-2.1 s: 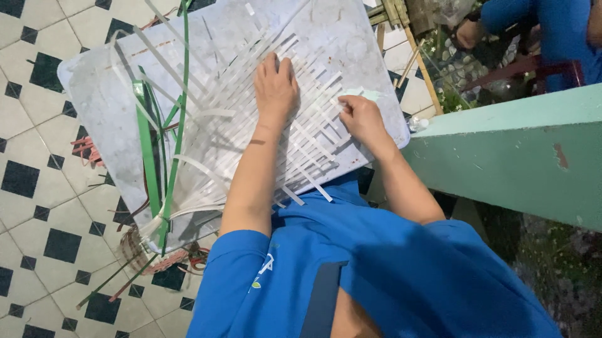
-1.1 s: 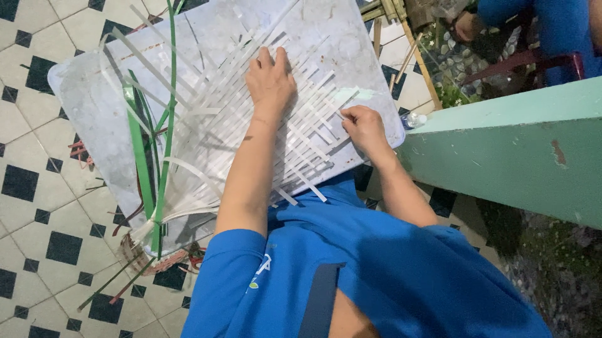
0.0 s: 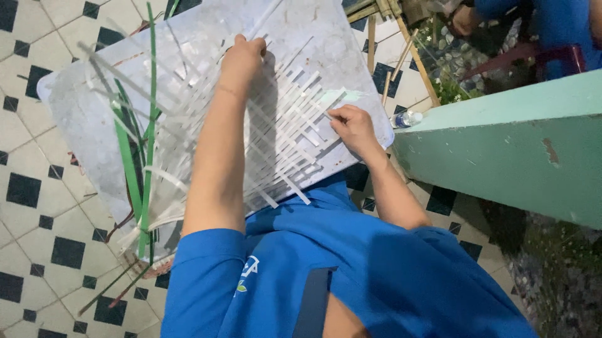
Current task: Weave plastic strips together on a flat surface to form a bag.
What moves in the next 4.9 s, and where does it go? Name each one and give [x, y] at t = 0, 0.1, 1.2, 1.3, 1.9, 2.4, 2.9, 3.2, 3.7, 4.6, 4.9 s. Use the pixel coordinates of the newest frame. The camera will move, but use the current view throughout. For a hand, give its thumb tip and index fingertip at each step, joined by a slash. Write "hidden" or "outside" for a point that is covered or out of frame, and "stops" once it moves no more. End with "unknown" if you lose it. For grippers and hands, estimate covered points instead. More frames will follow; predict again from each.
woven mat of white plastic strips: [235, 134] [233, 132] [226, 134] [225, 138] [226, 145] [230, 141] [233, 138] [233, 137] [232, 138] [239, 128] [239, 128]
single white plastic strip: [300, 92] [302, 93] [276, 97] [272, 99] [270, 103] [275, 105] [280, 107] [276, 106] [285, 103] [303, 106] [305, 100]
left hand: [252, 61]/[260, 57] [254, 57]/[259, 59] [218, 50]/[231, 38] [217, 55]/[226, 42] [221, 61]/[227, 69] [230, 64]/[237, 71] [228, 63]/[232, 74] [230, 63]/[241, 61] [264, 85]/[253, 73] [277, 82]/[268, 60] [272, 78]/[274, 48]
right hand: [333, 121]/[327, 113] [334, 122]/[328, 114] [290, 136]/[286, 114] [286, 138]/[284, 115] [281, 146]/[280, 121] [287, 146]/[284, 121] [291, 147]/[285, 123] [292, 147]/[288, 125] [292, 113]/[287, 99] [327, 127]/[326, 111] [328, 122]/[325, 103]

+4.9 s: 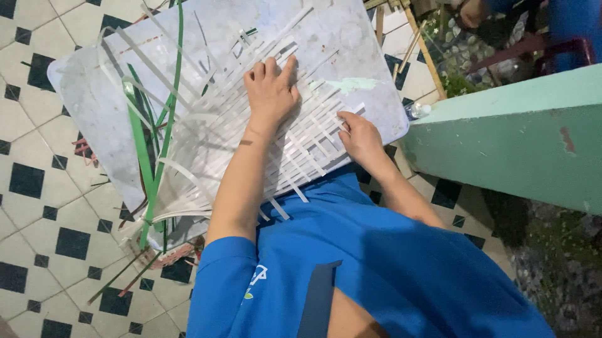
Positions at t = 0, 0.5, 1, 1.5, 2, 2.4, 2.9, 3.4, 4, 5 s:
single white plastic strip: [320, 110] [319, 109] [319, 106] [318, 107] [317, 107] [318, 108] [316, 109] [313, 99] stops
left hand: [288, 88]/[291, 59] [287, 86]/[288, 68] [292, 81]/[286, 65] [295, 80]/[280, 58] [284, 78]/[281, 68] [284, 79]/[289, 80] stops
right hand: [343, 132]/[340, 113] [343, 135]/[343, 129] [346, 131]/[340, 127] [344, 132]/[340, 123] [347, 132]/[343, 123] [344, 135]/[341, 127] [343, 137]/[340, 129] [303, 73]/[299, 74] [267, 44]/[276, 46] [263, 47]/[268, 47]

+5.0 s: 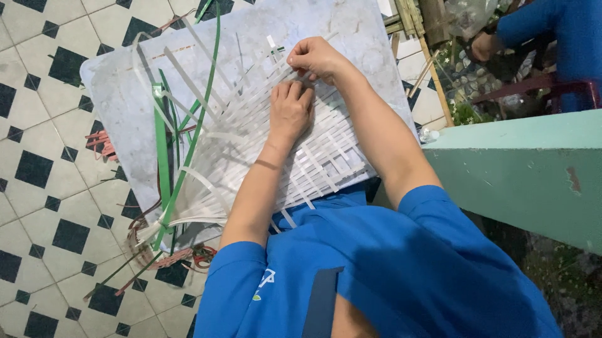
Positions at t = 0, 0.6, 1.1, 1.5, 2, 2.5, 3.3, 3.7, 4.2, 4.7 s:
left hand: [306, 92]/[308, 95] [308, 97]/[307, 103] [313, 100]/[309, 106] [312, 100]/[309, 106] [311, 103]/[308, 108] [310, 102]/[307, 110] [316, 102]/[312, 102] [315, 102]/[310, 108] [315, 101]/[313, 104] [311, 99]/[302, 85]
right hand: [289, 62]/[294, 63] [291, 62]/[297, 62] [287, 51]/[293, 51] [297, 59]/[301, 60] [293, 64]/[298, 63] [290, 62]/[295, 62] [304, 61]/[308, 61] [295, 61]/[303, 64] [327, 94]/[328, 88] [360, 155]/[359, 142]

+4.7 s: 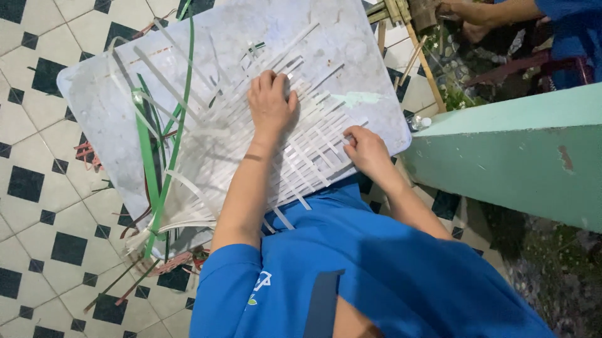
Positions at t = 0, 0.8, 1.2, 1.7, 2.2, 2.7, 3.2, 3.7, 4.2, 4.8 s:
left hand: [294, 94]/[284, 80] [294, 93]/[286, 82] [294, 93]/[283, 79] [289, 89]/[284, 79] [284, 88]/[282, 85] [282, 88]/[281, 78] [282, 89]/[281, 85] [290, 89]/[283, 79] stops
right hand: [347, 148]/[345, 135] [346, 142]/[344, 136] [343, 142]/[342, 135] [300, 74]/[293, 75] [297, 62]/[292, 54] [295, 62]/[291, 50] [302, 72]/[296, 66] [362, 159]/[363, 141] [367, 153]/[359, 145] [363, 151]/[358, 146]

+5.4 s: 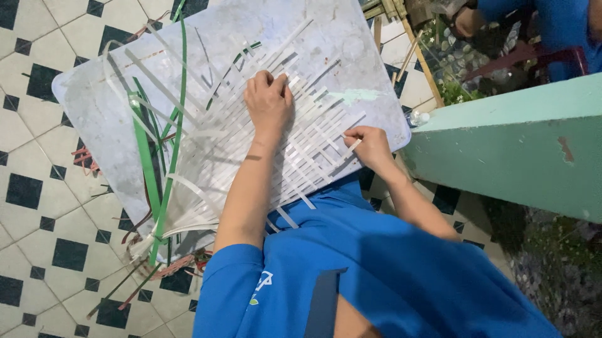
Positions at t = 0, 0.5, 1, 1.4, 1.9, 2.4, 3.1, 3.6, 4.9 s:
left hand: [285, 87]/[285, 82] [285, 87]/[281, 79] [282, 100]/[287, 69] [288, 96]/[287, 75] [284, 88]/[277, 77] [285, 88]/[275, 74] [279, 87]/[276, 67] [280, 86]/[277, 72] [284, 86]/[283, 68]

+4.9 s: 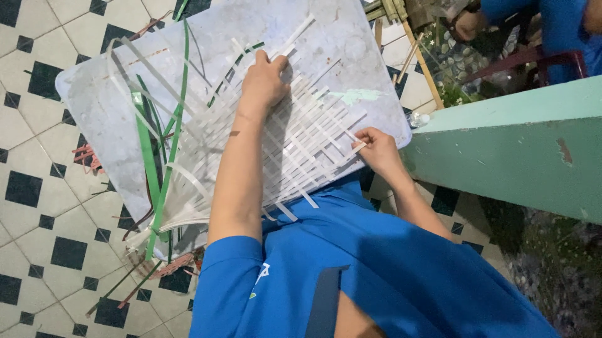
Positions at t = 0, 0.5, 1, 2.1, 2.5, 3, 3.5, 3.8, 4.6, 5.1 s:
left hand: [284, 86]/[283, 68] [285, 86]/[285, 67] [284, 89]/[289, 65] [287, 86]/[277, 64] [285, 87]/[280, 54] [285, 84]/[281, 66] [286, 84]/[280, 69] [285, 84]/[281, 65] [267, 75]/[281, 47] [281, 65]/[278, 71]
right hand: [354, 146]/[354, 139] [352, 138]/[352, 139] [352, 138]/[351, 139] [355, 136]/[355, 138] [352, 130]/[351, 132] [348, 138]/[347, 138] [343, 144]/[343, 143] stops

